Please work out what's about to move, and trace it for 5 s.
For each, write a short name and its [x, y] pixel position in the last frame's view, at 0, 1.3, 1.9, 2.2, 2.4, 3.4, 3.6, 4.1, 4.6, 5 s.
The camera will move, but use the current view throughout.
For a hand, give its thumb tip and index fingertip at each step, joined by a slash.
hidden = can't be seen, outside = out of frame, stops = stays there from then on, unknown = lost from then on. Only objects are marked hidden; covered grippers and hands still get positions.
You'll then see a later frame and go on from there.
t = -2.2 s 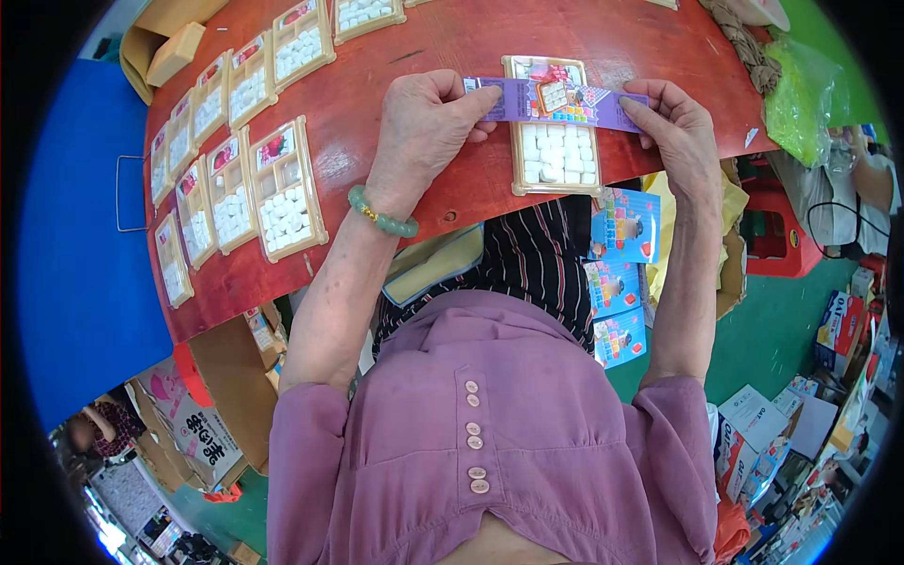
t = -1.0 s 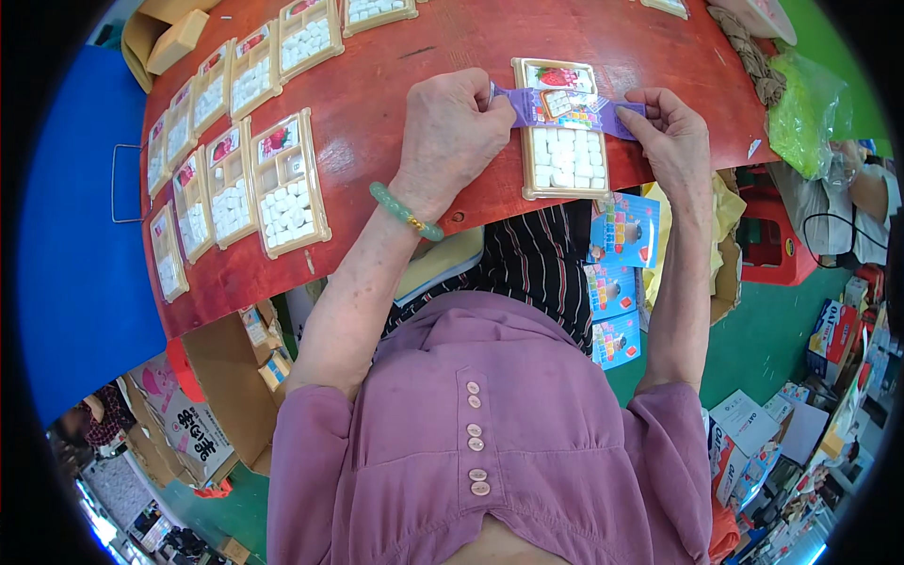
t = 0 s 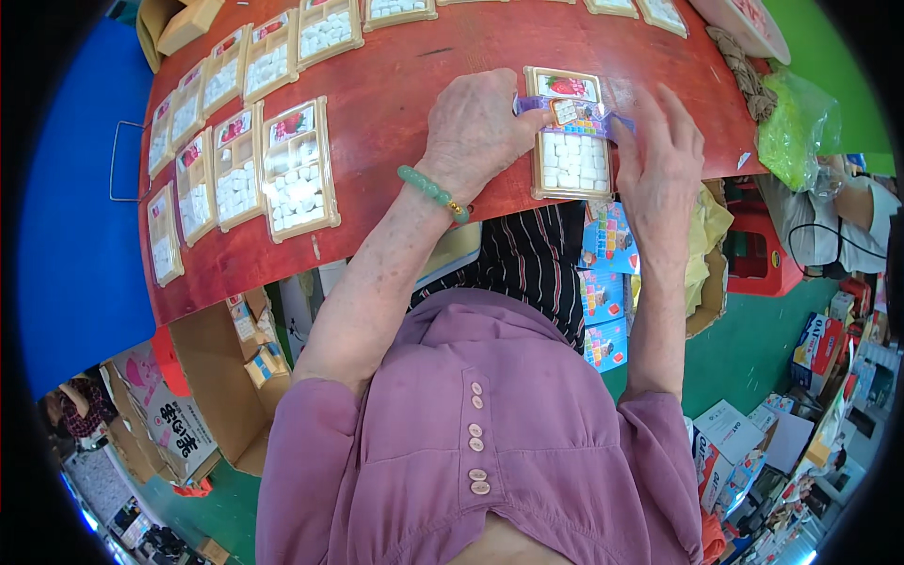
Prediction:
beige tray box of white candies: [569, 134] [551, 175] [513, 184] [520, 182] [532, 192] [598, 295] [563, 352] [575, 275] [570, 331] [563, 333]
purple printed label strip: [572, 116] [560, 152] [525, 160] [525, 174] [536, 188] [542, 320] [534, 342] [566, 286] [569, 317] [549, 326]
left hand: [549, 116]/[500, 110] [521, 164]/[478, 174] [499, 154]/[487, 149] [508, 175]/[484, 176] [525, 197]/[494, 194] [535, 316]/[526, 295] [535, 347]/[548, 296] [551, 274]/[556, 273] [541, 321]/[552, 310] [528, 320]/[544, 309]
right hand: [623, 125]/[640, 90] [583, 213]/[566, 169] [547, 226]/[534, 181] [572, 215]/[578, 164] [578, 187]/[578, 153] [596, 297]/[582, 278] [569, 333]/[562, 308] [606, 280]/[610, 250] [555, 340]/[564, 292] [547, 343]/[557, 313]

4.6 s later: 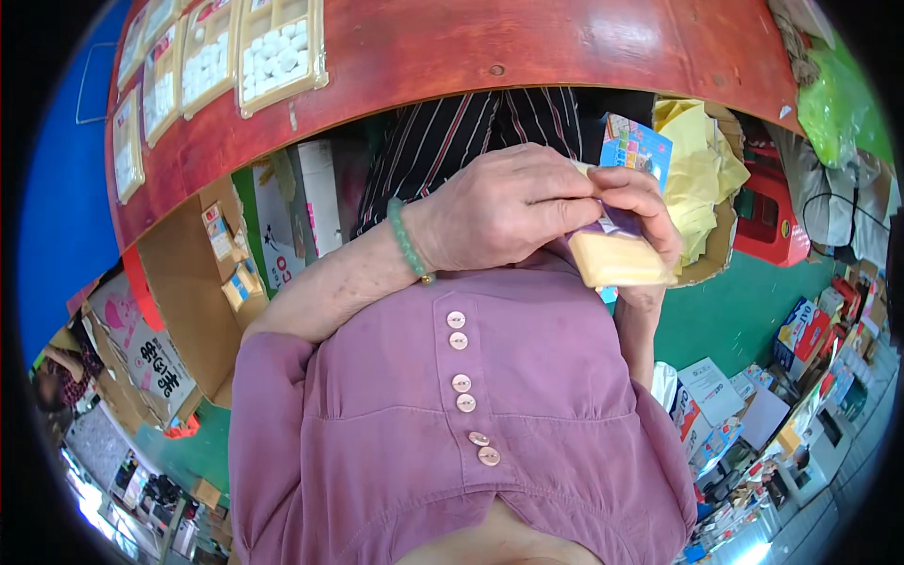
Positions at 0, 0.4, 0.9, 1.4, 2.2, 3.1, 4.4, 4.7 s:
beige tray box of white candies: [610, 237] [606, 237] [592, 243] [538, 173] [242, 275] hidden hidden hidden
purple printed label strip: [607, 222] [587, 228] [571, 224] hidden hidden hidden hidden hidden
left hand: [572, 223]/[591, 208] [558, 218]/[584, 204] [553, 213]/[573, 200] [489, 206]/[481, 184] [216, 280]/[193, 277] [360, 151]/[365, 140] [383, 154]/[386, 150] [379, 127]/[380, 117]
right hand: [586, 248]/[602, 192] [584, 248]/[597, 212] [572, 259]/[595, 232] [514, 194]/[514, 178] [512, 89]/[512, 66] [515, 186]/[508, 175] [443, 101]/[452, 74] [446, 98]/[442, 76]

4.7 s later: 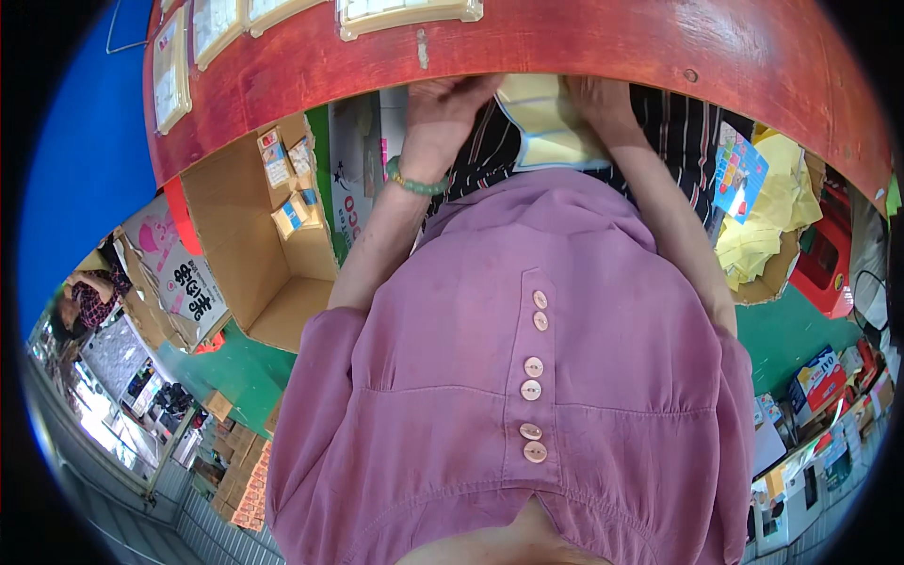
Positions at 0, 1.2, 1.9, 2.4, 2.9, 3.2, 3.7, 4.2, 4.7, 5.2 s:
yellow backing sheet with purple labels: [544, 120] [550, 135] [585, 140] [605, 137] [608, 139] [605, 138] [605, 136] [609, 131] [606, 132] [601, 132]
left hand: [497, 80]/[498, 68] [499, 103]/[508, 93] [560, 131]/[565, 135] [581, 142]/[584, 145] [590, 143]/[595, 144] [582, 122]/[595, 148] [582, 126]/[595, 152] [592, 144]/[601, 163] [588, 154]/[584, 167] [591, 154]/[588, 168]
right hand: [563, 60]/[561, 36] [542, 142]/[538, 90] [591, 140]/[587, 124] [615, 147]/[614, 135] [625, 148]/[620, 135] [617, 148]/[614, 135] unknown

